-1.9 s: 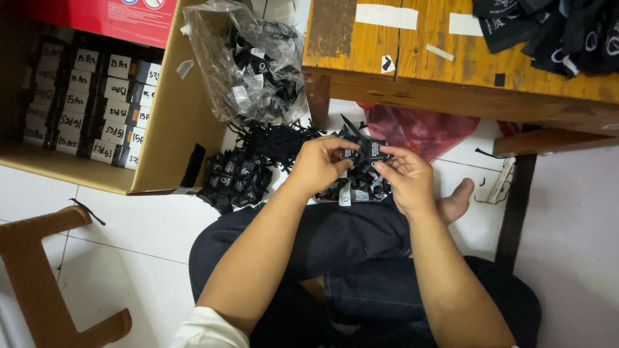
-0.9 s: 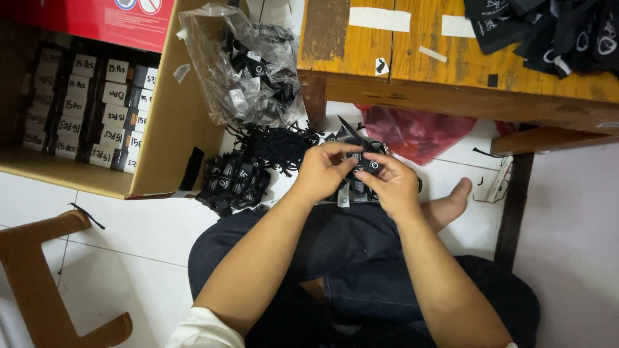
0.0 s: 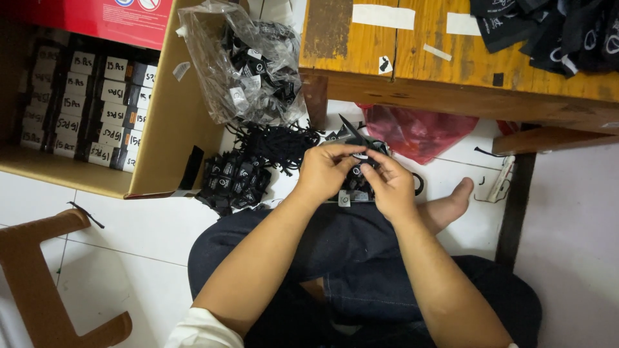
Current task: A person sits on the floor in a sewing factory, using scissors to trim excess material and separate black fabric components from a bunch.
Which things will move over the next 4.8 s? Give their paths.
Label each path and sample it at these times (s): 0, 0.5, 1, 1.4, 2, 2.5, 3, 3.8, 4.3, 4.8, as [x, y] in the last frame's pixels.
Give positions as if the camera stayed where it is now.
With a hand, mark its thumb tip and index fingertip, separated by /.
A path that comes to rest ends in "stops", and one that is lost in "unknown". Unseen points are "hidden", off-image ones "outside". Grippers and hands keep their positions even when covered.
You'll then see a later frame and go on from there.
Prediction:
stack of black fabric labels: [362, 159] [360, 148] [370, 151] [376, 145] [352, 145] [353, 152] [356, 151] [348, 148] [357, 157] [367, 160]
left hand: [356, 162]/[362, 148] [342, 148]/[333, 139] [349, 156]/[356, 150] [354, 159]/[359, 144] [345, 156]/[334, 133] [341, 153]/[337, 149] [344, 156]/[354, 138] [344, 152]/[341, 138] [357, 166]/[348, 130] [368, 178]/[364, 145]
right hand: [364, 172]/[371, 154] [372, 163]/[379, 144] [392, 156]/[391, 144] [403, 151]/[404, 135] [350, 183]/[367, 146] [350, 185]/[360, 155] [354, 180]/[364, 154] [397, 281]/[401, 265] [395, 203]/[410, 182] [374, 170]/[366, 164]

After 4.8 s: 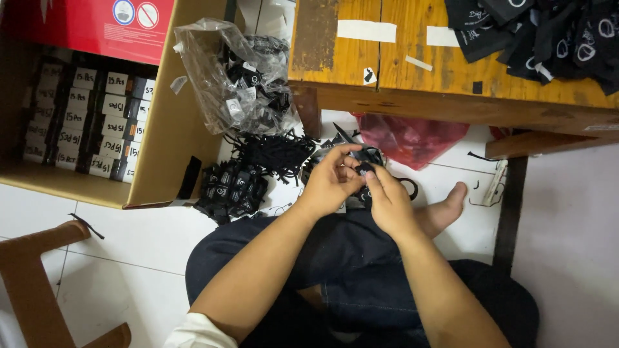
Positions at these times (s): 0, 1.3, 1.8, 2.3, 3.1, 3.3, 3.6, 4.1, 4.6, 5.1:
stack of black fabric labels: [364, 164] [384, 165] [372, 169] [370, 166] [375, 161] [374, 161] [373, 165] [372, 163] [372, 168] [377, 163]
left hand: [365, 181]/[360, 149] [347, 172]/[343, 164] [360, 184]/[365, 167] [358, 176]/[362, 160] [330, 201]/[325, 193] [323, 192]/[325, 190] [331, 179]/[332, 174] [354, 174]/[355, 168] [365, 192]/[363, 185] [342, 175]/[336, 176]
right hand: [370, 173]/[363, 168] [384, 161]/[378, 160] [382, 158]/[374, 158] [369, 168]/[363, 163] [375, 162]/[370, 156] [374, 163]/[368, 158] [374, 165]/[369, 161] [381, 159]/[372, 160] [386, 162]/[375, 161] [379, 160]/[373, 160]

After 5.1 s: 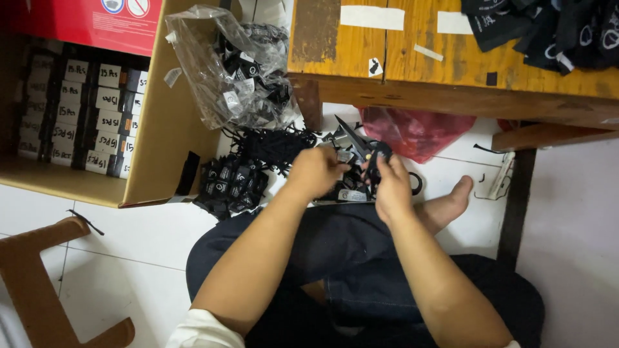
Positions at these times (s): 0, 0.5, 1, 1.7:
stack of black fabric labels: [379, 158] [381, 156] [363, 164] [363, 163]
left hand: [343, 171]/[336, 172] [332, 179]/[332, 181] [353, 182]/[350, 172] [352, 164]/[349, 146]
right hand: [381, 155]/[375, 155] [383, 153]/[377, 152] [364, 160]/[361, 154] [373, 162]/[357, 158]

